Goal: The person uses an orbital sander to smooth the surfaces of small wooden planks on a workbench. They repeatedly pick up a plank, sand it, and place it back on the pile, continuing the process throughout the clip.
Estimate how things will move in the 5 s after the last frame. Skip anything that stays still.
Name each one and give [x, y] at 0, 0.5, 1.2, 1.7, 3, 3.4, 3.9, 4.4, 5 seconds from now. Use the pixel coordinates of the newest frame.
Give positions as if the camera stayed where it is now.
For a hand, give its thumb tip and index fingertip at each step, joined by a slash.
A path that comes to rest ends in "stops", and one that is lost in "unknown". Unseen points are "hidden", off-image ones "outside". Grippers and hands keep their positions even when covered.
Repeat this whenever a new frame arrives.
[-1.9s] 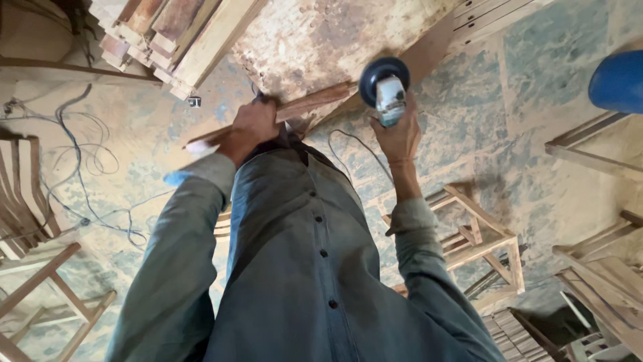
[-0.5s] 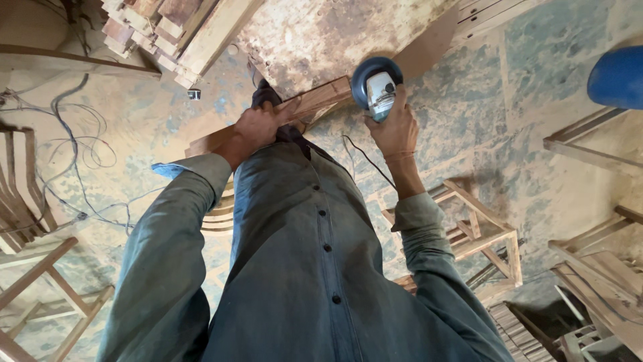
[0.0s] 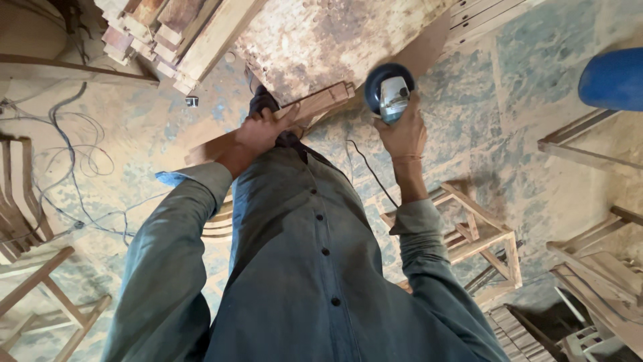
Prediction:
handheld disc sander: [393, 98] [376, 99] [379, 89] [375, 88] [382, 95] [386, 102] [398, 110] [407, 140] [405, 137]
pinkish-brown wooden plank: [273, 121] [270, 122] [267, 108] [264, 107] [263, 114] [268, 120] [271, 120] [284, 106] [283, 104]
left hand: [277, 125]/[298, 104] [276, 130]/[298, 105] [288, 114]/[276, 94] [288, 113]/[275, 91] [280, 112]/[273, 99] [277, 115]/[283, 97] [279, 117]/[285, 93] [301, 117]/[286, 98] [293, 115]/[277, 89]
right hand: [375, 120]/[414, 89] [363, 122]/[396, 89] [360, 113]/[398, 78] [360, 113]/[397, 78] [366, 118]/[400, 89] [369, 125]/[404, 94] [378, 133]/[416, 109] [384, 152]/[423, 142] [384, 149]/[420, 140]

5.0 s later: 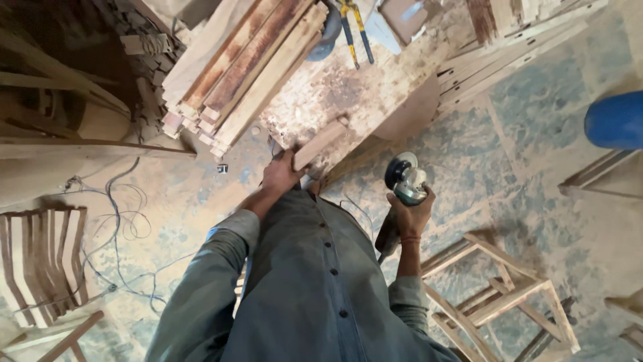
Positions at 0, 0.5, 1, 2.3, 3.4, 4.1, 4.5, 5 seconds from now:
handheld disc sander: [409, 183] [421, 197] [423, 211] [416, 190] [428, 199] [428, 214] [430, 214] [428, 201]
pinkish-brown wooden plank: [298, 161] [314, 72] [318, 61] stops
pale wooden plank with orange streak: [269, 79] [269, 79] [269, 79] [275, 77] [219, 112] [310, 140] [312, 134] [305, 178]
left hand: [307, 171]/[294, 150] [329, 86]/[308, 63] [299, 122]/[286, 101] [248, 125]/[237, 98] [314, 156]/[299, 128] [338, 121]/[349, 132] [316, 141]/[315, 116] [308, 190]/[298, 178]
right hand: [390, 194]/[424, 185] [400, 206]/[435, 200] [403, 217]/[437, 217] [396, 201]/[430, 192] [407, 209]/[440, 202] [407, 222]/[439, 217] [411, 223]/[441, 218] [408, 209]/[444, 202]

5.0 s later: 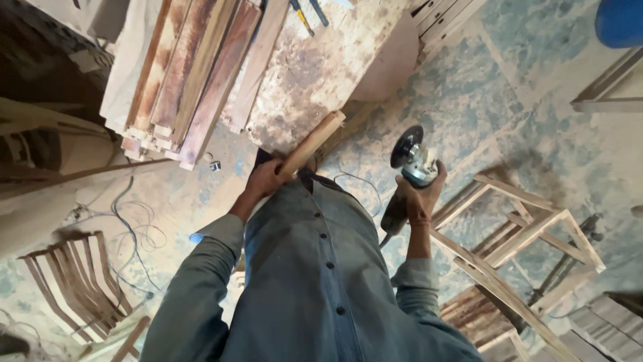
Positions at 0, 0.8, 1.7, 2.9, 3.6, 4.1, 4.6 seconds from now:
handheld disc sander: [419, 164] [365, 114] [361, 110] [362, 112] [365, 123] stops
pale wooden plank with orange streak: [289, 166] [282, 167] [277, 165] [276, 162] [288, 170] stops
left hand: [295, 177]/[284, 166] [294, 164]/[280, 170] [292, 160]/[275, 173] [291, 159]/[273, 173] [304, 175]/[280, 168] stops
right hand: [399, 177]/[436, 161] [354, 139]/[379, 104] [353, 136]/[376, 97] [353, 135]/[378, 100] [356, 147]/[379, 110] [357, 147]/[382, 108] [358, 146]/[381, 105]

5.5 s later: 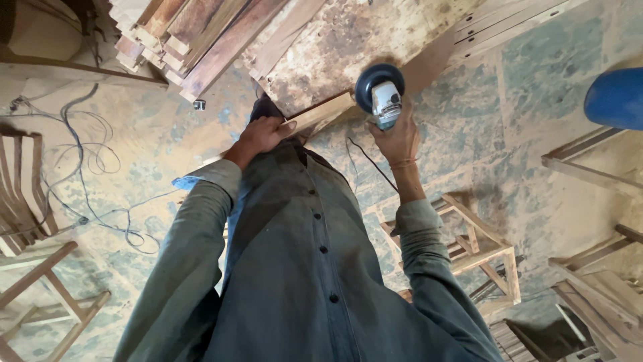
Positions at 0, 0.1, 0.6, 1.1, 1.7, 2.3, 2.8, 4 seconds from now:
handheld disc sander: [385, 102] [382, 100] [382, 103] [400, 105] [386, 111] [384, 118] [413, 142] [420, 162]
pale wooden plank with orange streak: [281, 130] [281, 129] [275, 127] [275, 130] [280, 138] [280, 141] [295, 66] [306, 16]
tan and reddish-brown wooden plank: [219, 26] [219, 26] [219, 26] [219, 26] [219, 26] [219, 26] [219, 26] [248, 43]
left hand: [295, 124]/[285, 128] [295, 124]/[285, 128] [295, 126]/[282, 126] [297, 128]/[283, 123] [302, 140]/[282, 126] [305, 144]/[285, 126] [306, 82]/[287, 50] [255, 85]/[243, 65]
right hand: [367, 124]/[406, 92] [365, 125]/[402, 91] [365, 126]/[403, 93] [380, 126]/[419, 102] [372, 135]/[409, 103] [369, 143]/[406, 109] [388, 157]/[434, 146] [395, 170]/[437, 166]

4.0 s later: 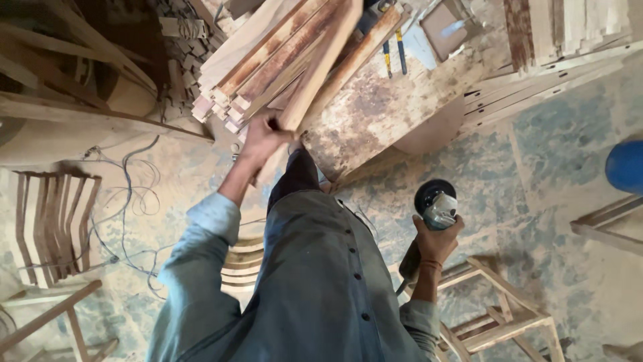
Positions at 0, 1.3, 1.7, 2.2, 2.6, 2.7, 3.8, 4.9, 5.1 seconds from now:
handheld disc sander: [439, 209] [442, 207] [434, 207] [409, 156] [399, 149] [398, 149] [398, 151] stops
tan and reddish-brown wooden plank: [306, 90] [331, 175] [316, 178] [311, 180] [308, 178] stops
left hand: [294, 135]/[286, 120] [340, 170]/[350, 173] [317, 188]/[317, 164] [314, 185]/[309, 172] [313, 185]/[310, 173] [313, 184]/[310, 171] [310, 182]/[305, 170] [307, 179]/[311, 163] [306, 178]/[311, 162]
right hand: [415, 216]/[456, 214] [418, 215]/[458, 213] [413, 215]/[452, 208] [391, 175]/[424, 155] [384, 169]/[415, 142] [385, 169]/[415, 143] [385, 170]/[417, 144] stops

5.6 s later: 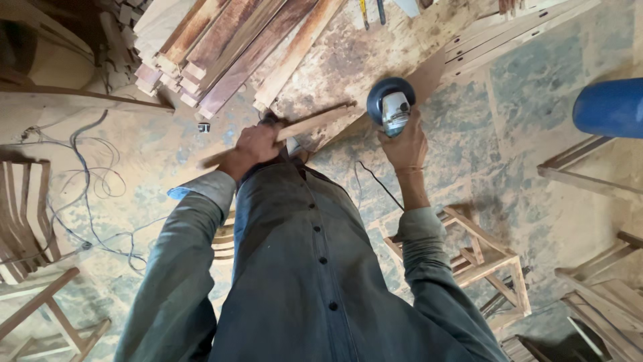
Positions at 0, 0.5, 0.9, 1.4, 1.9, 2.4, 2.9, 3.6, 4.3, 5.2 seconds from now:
handheld disc sander: [394, 110] [370, 110] [371, 110] [378, 111] [374, 120] [373, 130] [373, 124] [373, 117] [406, 181] [422, 187]
tan and reddish-brown wooden plank: [278, 134] [268, 133] [268, 133] [269, 131] [268, 143] [274, 152] [276, 149] [274, 142] [321, 58] [324, 40]
left hand: [284, 144]/[283, 126] [293, 138]/[267, 135] [293, 137]/[268, 130] [290, 138]/[269, 130] [286, 144]/[269, 131] [278, 149]/[283, 134] [273, 161]/[282, 134] [278, 160]/[280, 148] [324, 83]/[307, 54] [338, 52]/[332, 17]
right hand: [379, 132]/[415, 103] [358, 133]/[389, 103] [359, 135]/[390, 104] [365, 131]/[395, 108] [361, 141]/[394, 109] [361, 151]/[394, 119] [362, 146]/[394, 114] [359, 137]/[386, 116] [384, 189]/[422, 184] [399, 196]/[439, 194]

